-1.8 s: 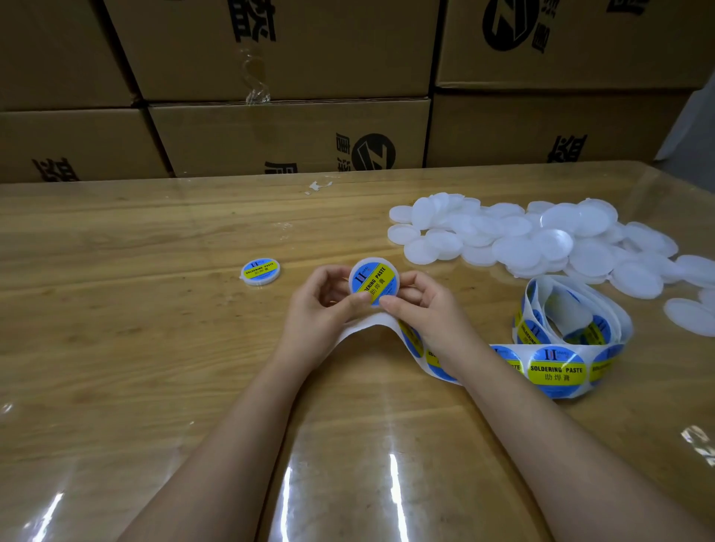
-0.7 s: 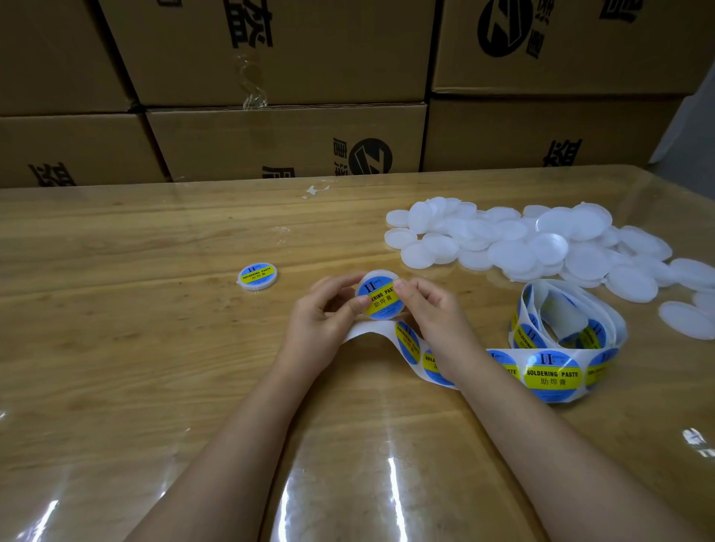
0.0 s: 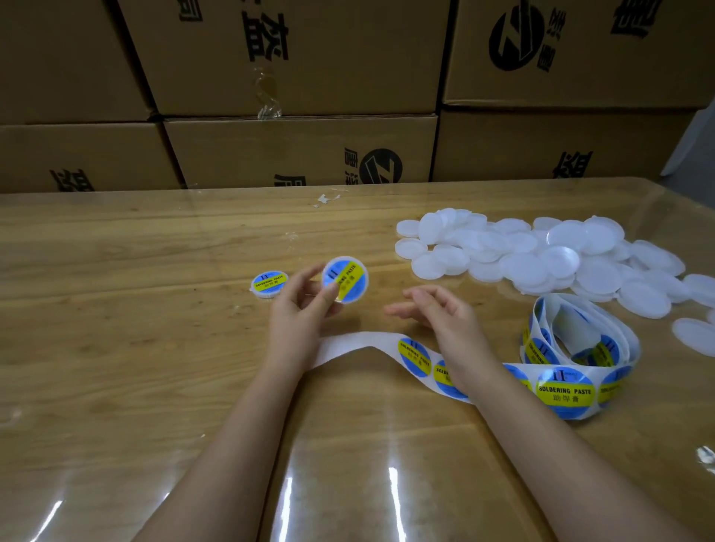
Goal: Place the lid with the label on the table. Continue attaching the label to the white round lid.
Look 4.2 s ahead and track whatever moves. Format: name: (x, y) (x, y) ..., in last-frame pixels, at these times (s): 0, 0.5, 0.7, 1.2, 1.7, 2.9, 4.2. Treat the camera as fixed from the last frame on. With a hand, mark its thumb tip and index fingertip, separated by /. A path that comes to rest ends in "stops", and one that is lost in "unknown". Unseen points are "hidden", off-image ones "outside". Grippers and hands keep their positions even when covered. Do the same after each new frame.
white round lid with label: (345, 279) (263, 282) (266, 286) (271, 280) stops
white round lid: (428, 266) (428, 266) (428, 266) (428, 266) (428, 266) (414, 297) (381, 304)
left hand: (332, 285)/(326, 267) (257, 297)/(262, 292) (257, 301)/(263, 294) (284, 296)/(285, 293) (393, 330)/(404, 305) (381, 333)/(393, 319) (369, 302)/(361, 307)
right hand: (411, 289)/(401, 296) (409, 292)/(396, 305) (408, 292)/(396, 304) (408, 294)/(397, 305) (429, 286)/(421, 283) (423, 305)/(423, 299) (399, 324)/(394, 322)

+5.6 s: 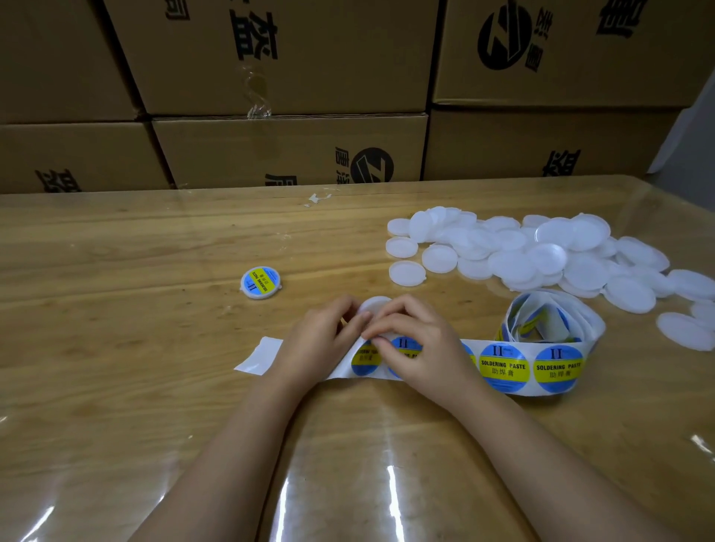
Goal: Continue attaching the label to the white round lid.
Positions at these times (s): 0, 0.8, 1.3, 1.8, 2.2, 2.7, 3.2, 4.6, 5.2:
white round lid: (374, 307) (380, 302) (381, 305) (382, 307) (382, 308) (381, 308) (384, 310) (391, 328) (385, 310)
left hand: (366, 314)/(362, 322) (371, 313)/(376, 303) (371, 315)/(378, 304) (371, 316)/(377, 307) (371, 316)/(377, 306) (371, 317)/(377, 308) (373, 320)/(379, 310) (375, 319)/(384, 331) (366, 311)/(375, 322)
right hand: (373, 334)/(364, 332) (410, 296)/(407, 289) (402, 302)/(396, 297) (400, 303)/(396, 299) (399, 304)/(397, 299) (400, 307)/(398, 303) (398, 305)/(405, 301) (387, 306)/(414, 305) (371, 323)/(403, 308)

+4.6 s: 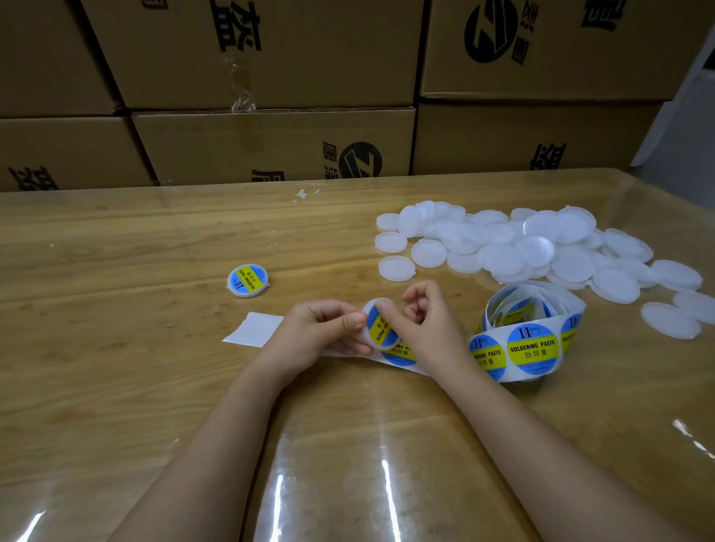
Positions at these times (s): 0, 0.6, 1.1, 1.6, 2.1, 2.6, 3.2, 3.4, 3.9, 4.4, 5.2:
white round lid: (381, 324) (374, 306) (360, 295) (375, 332) (365, 310) (372, 307) (378, 324) (373, 327) (372, 308) stops
left hand: (364, 315)/(374, 327) (355, 308)/(365, 318) (338, 293)/(353, 303) (360, 316)/(364, 331) (351, 300)/(356, 312) (352, 306)/(361, 314) (364, 311)/(369, 319) (362, 312)/(367, 319) (353, 303)/(358, 312) (364, 315)/(359, 312) (364, 310)/(370, 292)
right hand: (376, 302)/(404, 300) (361, 320)/(392, 304) (381, 305)/(403, 297) (378, 305)/(401, 300) (382, 304)/(400, 302) (367, 317)/(406, 318) (369, 310)/(408, 316) (378, 304)/(411, 314) (352, 332)/(393, 318) (357, 328)/(373, 301) (370, 318)/(366, 287)

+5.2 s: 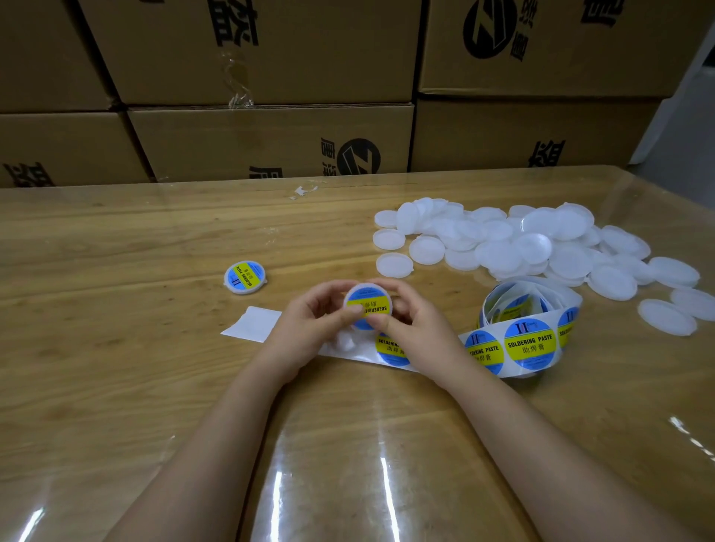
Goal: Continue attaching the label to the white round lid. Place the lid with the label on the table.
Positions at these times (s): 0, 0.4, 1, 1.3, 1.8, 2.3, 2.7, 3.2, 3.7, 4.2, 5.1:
white round lid: (368, 306) (373, 297) (366, 302) (370, 297) (363, 302) (363, 301) (285, 272) (258, 278) (260, 275) (252, 273) (252, 273)
roll of blue and yellow labels: (528, 329) (528, 329) (528, 329) (528, 329) (528, 329) (528, 329) (528, 329) (528, 329) (528, 329) (528, 329) (545, 342)
left hand: (361, 307)/(367, 288) (359, 305)/(361, 286) (359, 303)/(362, 284) (362, 307)/(360, 289) (347, 292)/(363, 281) (365, 314)/(362, 283) (268, 283)/(272, 260) (257, 294)/(242, 267) (271, 299)/(267, 294) (364, 323)/(367, 316) (405, 378)/(413, 346)
right hand: (367, 315)/(363, 283) (378, 301)/(371, 272) (367, 314)/(371, 292) (370, 310)/(374, 293) (375, 306)/(365, 305) (375, 304)/(368, 306) (377, 303)/(368, 310) (376, 307)/(367, 315) (377, 307)/(366, 315) (389, 295)/(380, 304) (410, 295)/(410, 296)

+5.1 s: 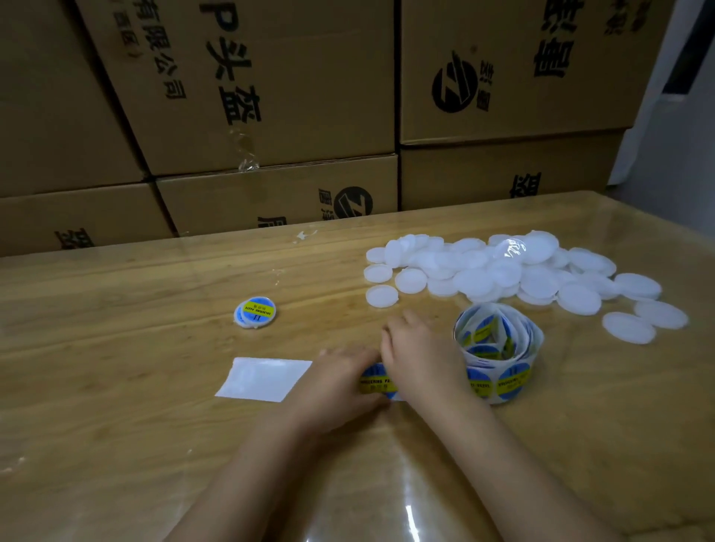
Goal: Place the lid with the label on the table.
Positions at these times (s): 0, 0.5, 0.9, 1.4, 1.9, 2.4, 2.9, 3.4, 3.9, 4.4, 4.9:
white round lid: (382, 296) (382, 296) (382, 296) (382, 296) (379, 296) (356, 343) (343, 344) (345, 342) (349, 341) (346, 341) (333, 333)
roll of blue and yellow labels: (497, 353) (491, 347) (508, 352) (520, 354) (505, 357) (505, 357) (505, 357) (493, 356) stops
left hand: (386, 394)/(393, 365) (355, 386)/(361, 373) (363, 380)/(369, 362) (320, 378)/(334, 367) (352, 356)/(344, 369) (349, 350)/(340, 323) (334, 341)/(324, 354) (328, 347)/(311, 360) (340, 346)/(337, 358) (338, 343)/(333, 359) (319, 339)/(325, 343)
right hand: (385, 321)/(388, 322) (383, 332)/(401, 334) (403, 313)/(434, 315) (429, 305)/(461, 312) (387, 309)/(383, 291) (362, 331)/(362, 340) (371, 355)/(359, 343) (357, 370)/(340, 365) (354, 377)/(332, 367) (336, 381)/(330, 376) (357, 347)/(352, 347)

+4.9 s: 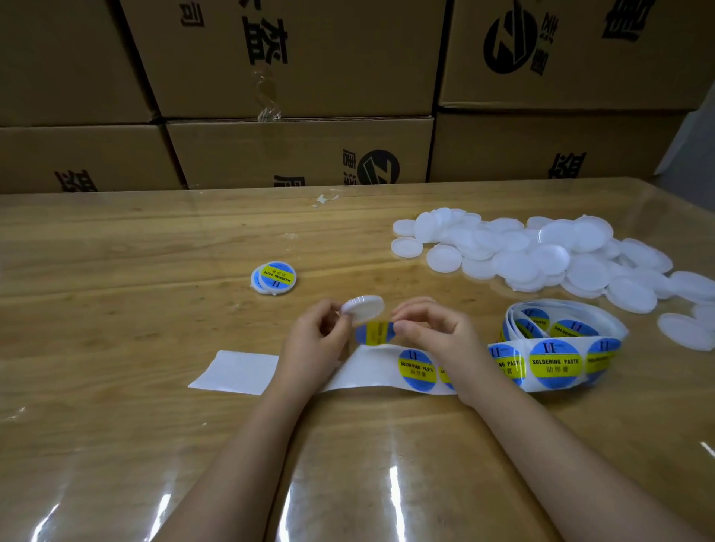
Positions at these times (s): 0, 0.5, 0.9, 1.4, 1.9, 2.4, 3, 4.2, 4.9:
white round lid: (362, 308) (373, 305) (381, 312) (381, 313) (380, 315) (382, 316) (383, 315) (369, 297) (381, 326)
left hand: (346, 314)/(353, 319) (363, 315)/(373, 314) (370, 321)/(379, 318) (368, 321)/(379, 319) (370, 321)/(380, 319) (373, 320)/(382, 321) (377, 324)/(384, 323) (344, 300)/(367, 302) (359, 311)/(378, 326)
right hand: (392, 327)/(391, 327) (406, 304)/(404, 301) (404, 304)/(403, 305) (401, 308)/(400, 304) (401, 309)/(399, 306) (399, 311)/(398, 309) (399, 310)/(412, 311) (402, 310)/(382, 306) (383, 321)/(363, 307)

